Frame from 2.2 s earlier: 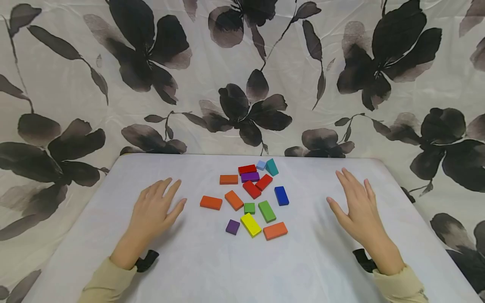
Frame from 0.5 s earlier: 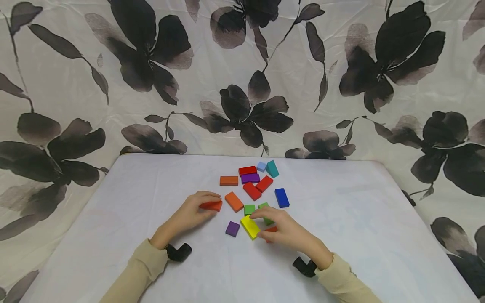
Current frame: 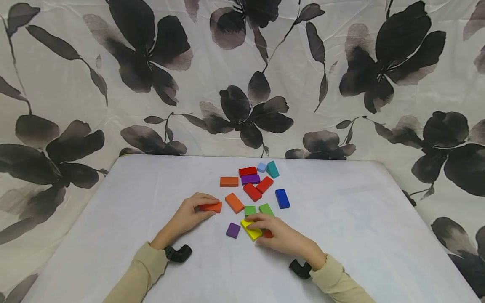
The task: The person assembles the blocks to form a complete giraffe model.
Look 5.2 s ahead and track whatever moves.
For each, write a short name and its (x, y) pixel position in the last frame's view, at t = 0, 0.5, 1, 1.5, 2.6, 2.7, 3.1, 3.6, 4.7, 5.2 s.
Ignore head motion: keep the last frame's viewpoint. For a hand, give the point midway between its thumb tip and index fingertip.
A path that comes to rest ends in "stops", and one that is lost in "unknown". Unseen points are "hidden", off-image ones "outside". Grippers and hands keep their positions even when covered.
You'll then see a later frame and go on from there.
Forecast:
orange rectangular block: (211, 207) (210, 207) (209, 209) (205, 224) (226, 254) (229, 254) (232, 254) (232, 254) (235, 254) (241, 252)
yellow rectangular block: (251, 229) (250, 228) (250, 228) (250, 228) (251, 228) (251, 229) (253, 235) (260, 250) (268, 255) (265, 252)
left hand: (211, 206) (211, 207) (210, 210) (207, 224) (229, 255) (232, 256) (235, 256) (235, 255) (238, 254) (244, 251)
right hand: (244, 233) (243, 234) (242, 234) (242, 234) (242, 235) (242, 236) (245, 244) (253, 256) (264, 255) (261, 252)

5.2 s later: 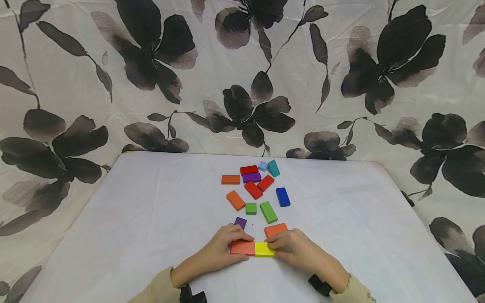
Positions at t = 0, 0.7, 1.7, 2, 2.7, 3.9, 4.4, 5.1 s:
orange rectangular block: (276, 230) (276, 230) (276, 230) (278, 233) (279, 233) (284, 270) (272, 273) (267, 270)
right hand: (262, 248) (260, 250) (280, 221) (278, 226) (277, 231) (284, 270) (272, 275) (261, 269)

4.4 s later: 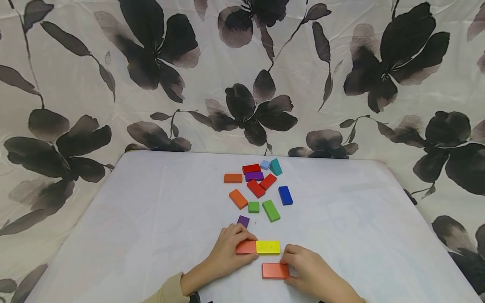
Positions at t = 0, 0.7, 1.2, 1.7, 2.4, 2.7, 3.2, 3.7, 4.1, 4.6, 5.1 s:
orange rectangular block: (275, 271) (270, 268) (269, 264) stops
left hand: (252, 246) (251, 246) (251, 247) (249, 246) (250, 246) (250, 247) (251, 247) (251, 245) (250, 246) (238, 220) (233, 198)
right hand: (275, 273) (264, 268) (264, 264) (263, 261) (258, 257) stops

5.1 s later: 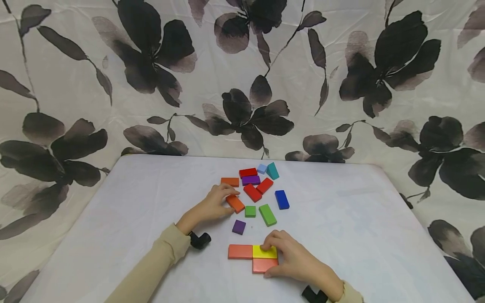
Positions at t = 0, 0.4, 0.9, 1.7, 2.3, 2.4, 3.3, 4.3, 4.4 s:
orange rectangular block: (236, 204) (235, 204) (229, 200) (231, 251) (239, 267) stops
left hand: (230, 201) (230, 203) (224, 201) (230, 251) (233, 269) (233, 269) (237, 258) stops

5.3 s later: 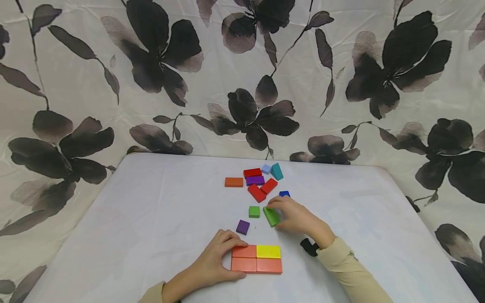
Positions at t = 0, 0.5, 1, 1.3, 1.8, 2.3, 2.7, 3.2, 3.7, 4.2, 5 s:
long green rectangular block: (271, 216) (272, 214) (279, 216) (280, 235) (279, 285) stops
right hand: (263, 217) (263, 214) (271, 217) (271, 236) (263, 283) (262, 294) (260, 286) (259, 271) stops

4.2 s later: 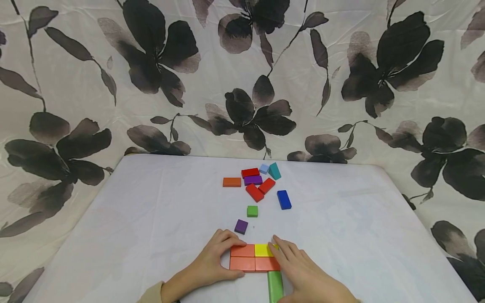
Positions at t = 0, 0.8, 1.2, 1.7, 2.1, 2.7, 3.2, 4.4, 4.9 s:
orange rectangular block: (232, 182) (232, 182) (232, 182) (232, 182) (232, 182) (234, 182) (228, 176) (239, 295) (239, 295)
left hand: (240, 257) (240, 257) (240, 257) (236, 238) (229, 189) (228, 183) (227, 176) (243, 295) (240, 295)

